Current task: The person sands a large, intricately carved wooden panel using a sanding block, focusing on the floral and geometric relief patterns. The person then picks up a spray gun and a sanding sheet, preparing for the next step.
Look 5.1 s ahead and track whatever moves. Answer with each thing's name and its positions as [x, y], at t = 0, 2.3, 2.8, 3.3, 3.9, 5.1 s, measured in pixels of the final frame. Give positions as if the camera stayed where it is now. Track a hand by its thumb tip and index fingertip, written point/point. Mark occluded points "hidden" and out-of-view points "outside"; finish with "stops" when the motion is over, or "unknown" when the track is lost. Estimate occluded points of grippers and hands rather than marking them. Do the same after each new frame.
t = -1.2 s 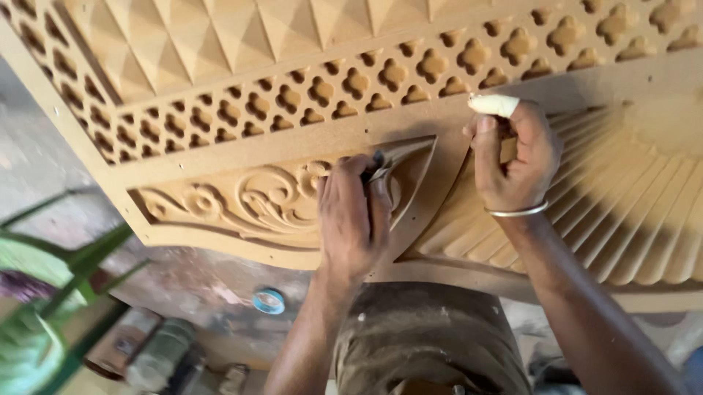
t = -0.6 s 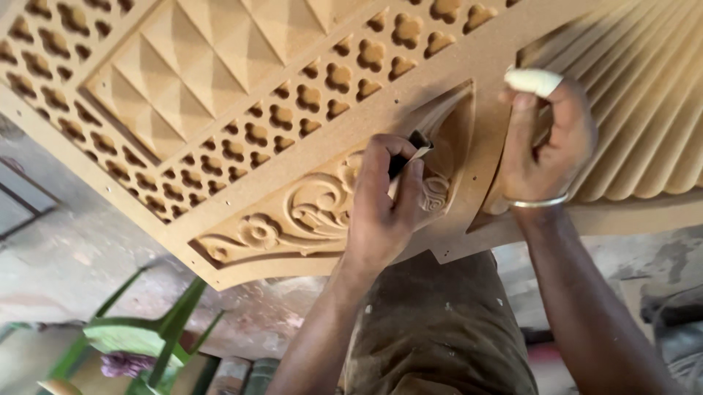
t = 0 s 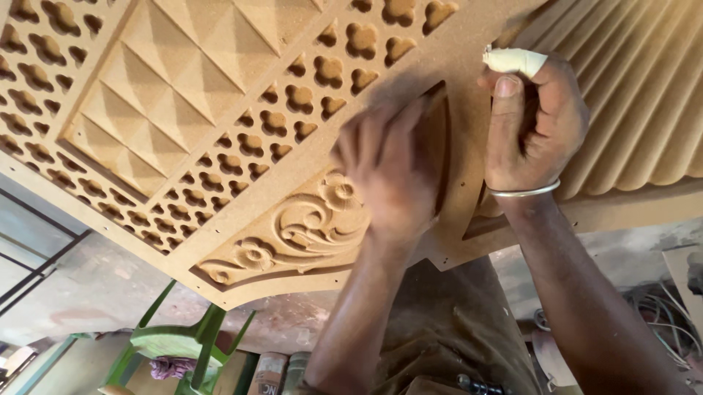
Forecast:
folded dark sandpaper piece: hidden [383, 155] [368, 155] [352, 156] [370, 262] [345, 164]
left hand: [399, 142]/[412, 98] [402, 121]/[394, 134] [379, 131]/[387, 132] [340, 169]/[335, 164] [366, 279]/[358, 266] [311, 241]/[271, 237]

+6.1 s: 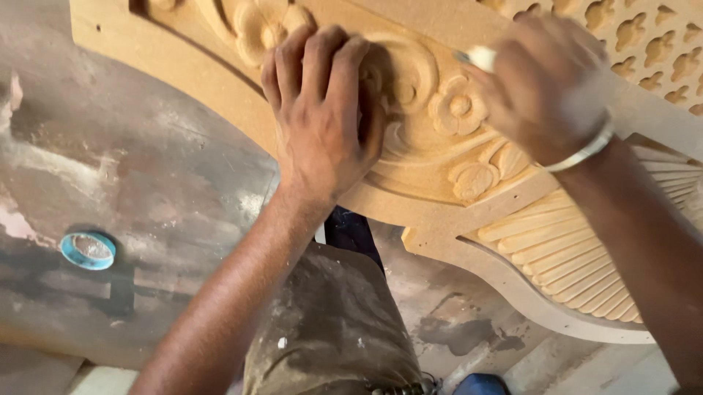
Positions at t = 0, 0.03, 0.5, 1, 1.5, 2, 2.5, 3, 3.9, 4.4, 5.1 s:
folded dark sandpaper piece: [465, 58] [476, 65] [379, 16] outside outside outside outside outside [217, 18] hidden hidden
left hand: [368, 89]/[355, 42] [368, 88]/[355, 42] [338, 99]/[327, 68] outside outside outside outside outside outside outside outside
right hand: [464, 63]/[498, 66] [460, 59]/[494, 63] [386, 25]/[404, 10] outside outside outside outside outside [218, 11]/[213, 18] [172, 33]/[181, 31] [247, 67]/[247, 50]

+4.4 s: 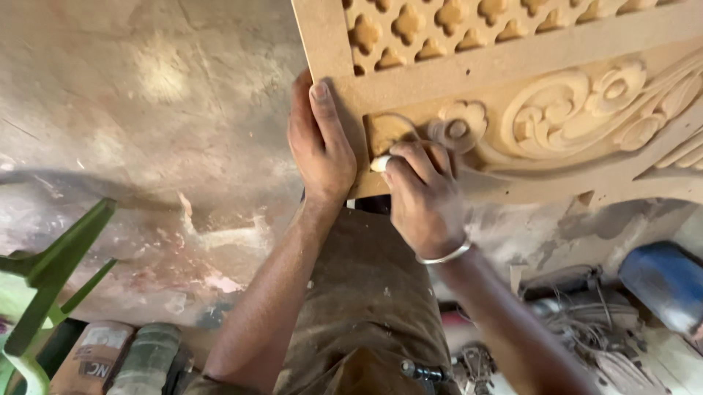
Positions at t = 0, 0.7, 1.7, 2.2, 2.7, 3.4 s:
folded dark sandpaper piece: hidden hidden hidden hidden [620, 358] [572, 337]
left hand: [315, 89]/[322, 66] [325, 87]/[329, 65] [336, 85]/[341, 75] [363, 109]/[319, 77] [621, 388]/[627, 354] [556, 342]/[549, 336]
right hand: [407, 173]/[413, 170] [462, 169]/[460, 160] [570, 184]/[565, 179] outside [612, 351]/[606, 335] [564, 345]/[567, 323]

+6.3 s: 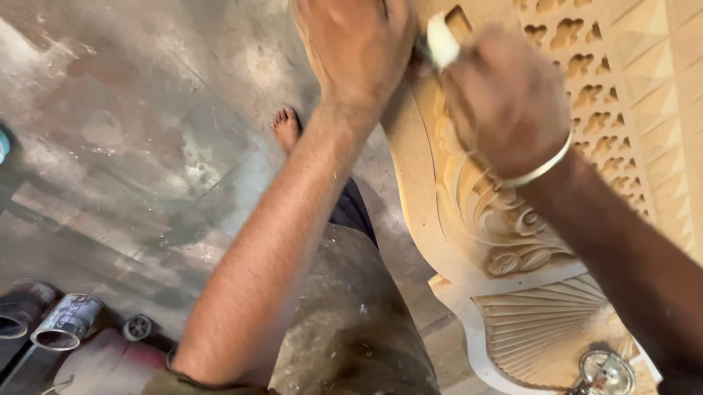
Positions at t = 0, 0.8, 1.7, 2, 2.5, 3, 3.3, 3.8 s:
folded dark sandpaper piece: [424, 49] [450, 29] [470, 69] [485, 65] [505, 111] [475, 58] hidden hidden
right hand: [455, 92]/[465, 88] [461, 63]/[476, 54] [493, 96]/[498, 96] [488, 96]/[499, 81] [482, 115]/[507, 110] [473, 63]/[482, 58] [478, 56]/[485, 51] [468, 53]/[481, 54]

